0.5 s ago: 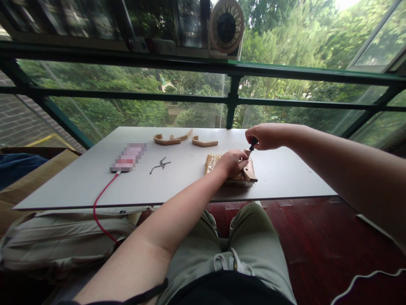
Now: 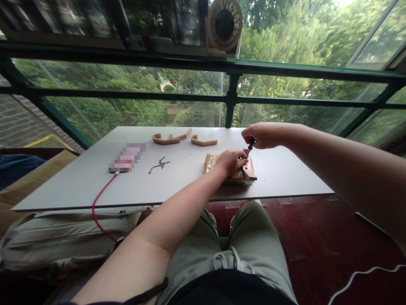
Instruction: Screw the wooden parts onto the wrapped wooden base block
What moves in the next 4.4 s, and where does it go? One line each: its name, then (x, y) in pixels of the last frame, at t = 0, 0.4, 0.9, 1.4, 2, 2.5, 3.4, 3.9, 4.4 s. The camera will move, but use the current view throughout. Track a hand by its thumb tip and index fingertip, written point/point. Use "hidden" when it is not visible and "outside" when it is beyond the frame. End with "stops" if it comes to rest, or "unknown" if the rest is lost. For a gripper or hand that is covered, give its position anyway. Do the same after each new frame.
right hand: (258, 143)/(250, 144) (258, 144)/(251, 144) (256, 145)/(254, 145) (259, 145)/(251, 147) (252, 147)/(250, 141) (258, 144)/(252, 143) (257, 142)/(251, 141) (249, 144)/(256, 141) (248, 145)/(254, 140)

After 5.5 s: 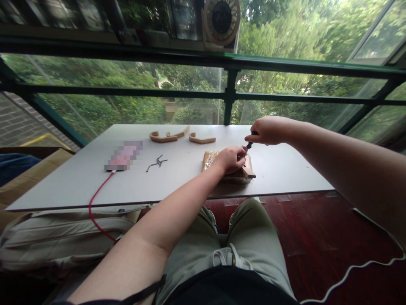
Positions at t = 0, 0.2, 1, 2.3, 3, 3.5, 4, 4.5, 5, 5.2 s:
right hand: (246, 140)/(257, 140) (246, 140)/(258, 140) (255, 141)/(254, 142) (246, 137)/(255, 141) (255, 145)/(249, 138) (248, 136)/(251, 137) (254, 143)/(252, 136) (250, 141)/(258, 141) (250, 139)/(254, 141) (249, 139)/(254, 142)

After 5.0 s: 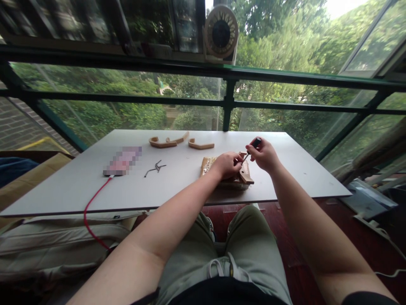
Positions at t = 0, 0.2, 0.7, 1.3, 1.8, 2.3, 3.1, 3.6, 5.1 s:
right hand: (247, 146)/(252, 148) (246, 146)/(251, 148) (244, 148)/(249, 149) (249, 145)/(249, 147) (247, 151)/(248, 150) (248, 150)/(255, 155) (250, 150)/(245, 143) (246, 147)/(254, 146) (253, 152)/(261, 158)

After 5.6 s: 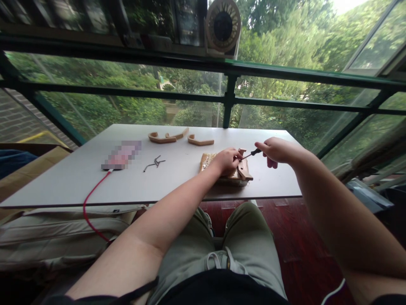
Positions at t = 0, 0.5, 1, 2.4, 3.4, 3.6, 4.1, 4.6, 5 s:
black-handled screwdriver: (254, 152) (249, 149) (245, 148) (244, 148) stops
left hand: (239, 160)/(243, 160) (239, 159)/(243, 160) (239, 159)/(243, 160) (242, 160)/(242, 159) (238, 160)/(241, 159) (238, 159)/(240, 159) (240, 156)/(239, 151) stops
right hand: (256, 145)/(263, 158) (253, 150)/(249, 145) (246, 151)/(241, 145) (243, 146)/(244, 144) stops

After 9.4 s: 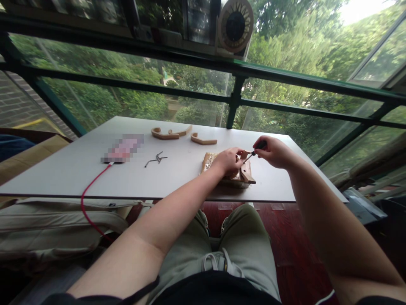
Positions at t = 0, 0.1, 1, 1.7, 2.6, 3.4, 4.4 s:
left hand: (243, 160)/(245, 154) (243, 160)/(245, 154) (243, 160)/(245, 154) (243, 160)/(245, 154) (244, 160)/(245, 154) (245, 160)/(245, 155) (243, 162)/(246, 162)
right hand: (255, 152)/(256, 149) (258, 152)/(256, 145) (251, 140)/(262, 151) (256, 144)/(259, 146) (262, 152)/(261, 148) (255, 144)/(266, 154) (255, 147)/(261, 150)

